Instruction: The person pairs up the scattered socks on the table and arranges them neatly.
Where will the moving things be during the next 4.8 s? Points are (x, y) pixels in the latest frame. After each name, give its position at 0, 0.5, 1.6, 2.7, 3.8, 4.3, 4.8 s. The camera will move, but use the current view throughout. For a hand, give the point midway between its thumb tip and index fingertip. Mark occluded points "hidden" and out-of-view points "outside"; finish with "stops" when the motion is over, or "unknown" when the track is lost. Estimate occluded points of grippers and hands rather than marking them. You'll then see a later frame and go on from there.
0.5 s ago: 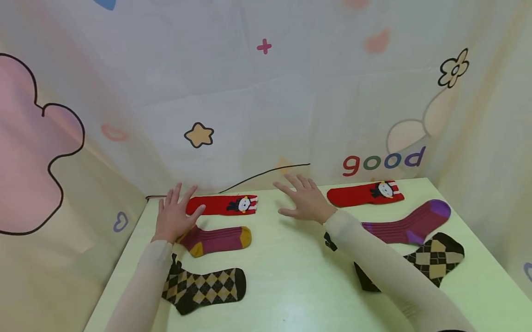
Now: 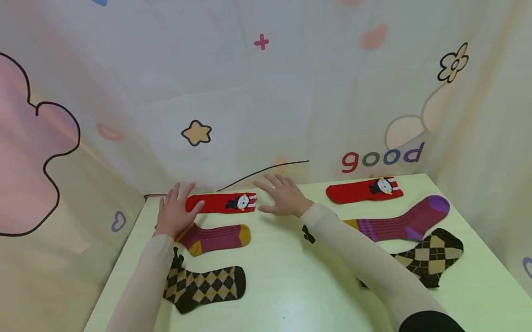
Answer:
right hand: (260, 194) (247, 196) (247, 199) (248, 202) stops

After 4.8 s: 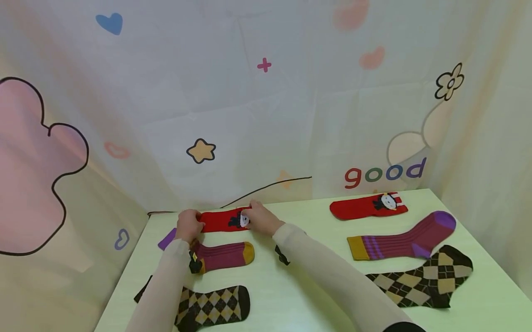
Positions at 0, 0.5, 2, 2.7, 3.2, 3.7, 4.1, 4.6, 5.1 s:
red sock with cartoon figure: (222, 221) (221, 221) (222, 213) (231, 212) (239, 213) (247, 213) (254, 215) (263, 221) (272, 225)
left hand: (210, 215) (208, 212) (203, 209) (209, 209) (215, 209) (223, 209) (228, 212) (236, 217) (244, 223)
right hand: (249, 219) (247, 217) (253, 205) (263, 204) (273, 206) (284, 207) (291, 210) (299, 216) (309, 219)

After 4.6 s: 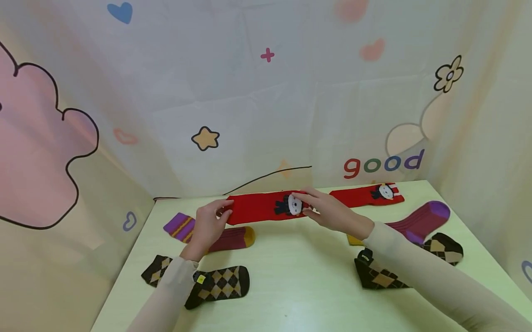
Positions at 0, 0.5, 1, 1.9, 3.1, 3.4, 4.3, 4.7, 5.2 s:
red sock with cartoon figure: (263, 207) (272, 211) (279, 215) (288, 223) (296, 241) (297, 246) (300, 257) stops
left hand: (238, 203) (246, 209) (251, 213) (257, 221) (264, 237) (265, 242) (269, 251) stops
right hand: (298, 203) (307, 207) (314, 210) (323, 219) (330, 232) (329, 236) (328, 244) (329, 246) (333, 251)

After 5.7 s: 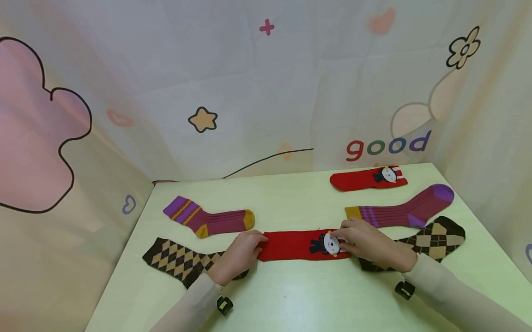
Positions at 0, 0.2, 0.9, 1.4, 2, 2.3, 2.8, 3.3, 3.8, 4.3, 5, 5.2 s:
left hand: (269, 240) (269, 240) (268, 240) (268, 240) (268, 240) (268, 240) (273, 238) (278, 221) (287, 209) (297, 195) (308, 188) (313, 186)
right hand: (334, 239) (334, 238) (335, 238) (335, 238) (335, 238) (335, 238) (337, 234) (340, 218) (347, 206) (351, 196) (355, 184) (357, 182)

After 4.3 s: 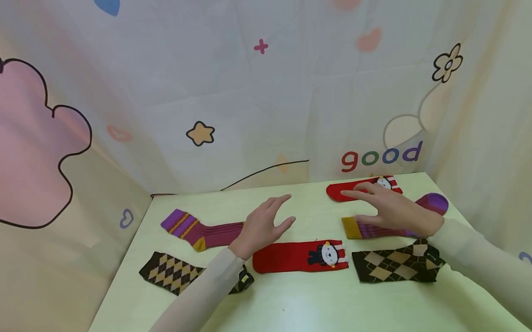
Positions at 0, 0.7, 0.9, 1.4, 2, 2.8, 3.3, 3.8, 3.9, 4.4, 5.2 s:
left hand: (293, 205) (305, 198) (309, 196) (314, 191) (322, 186) (329, 187) (330, 190) (331, 191) (331, 191) (333, 193) (334, 194)
right hand: (347, 204) (350, 193) (352, 191) (350, 186) (357, 180) (363, 178) (368, 177) (369, 181) (369, 181) (369, 183) (370, 187)

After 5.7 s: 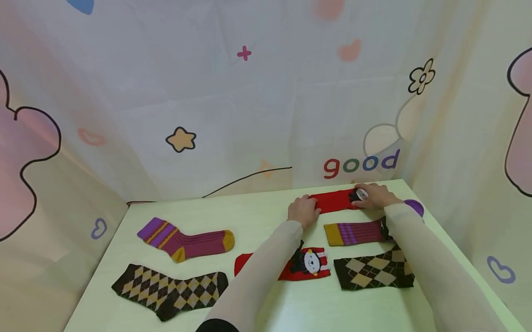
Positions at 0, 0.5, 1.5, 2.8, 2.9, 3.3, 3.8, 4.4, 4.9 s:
red sock with cartoon figure: (338, 200) (338, 200) (338, 199) (340, 199) (341, 199) (342, 197) (344, 194) stops
left hand: (317, 204) (317, 204) (315, 204) (317, 195) (318, 195) (319, 194) stops
right hand: (351, 193) (351, 194) (353, 195) (355, 191) (355, 190) (359, 189) (361, 186) (361, 182) (360, 181)

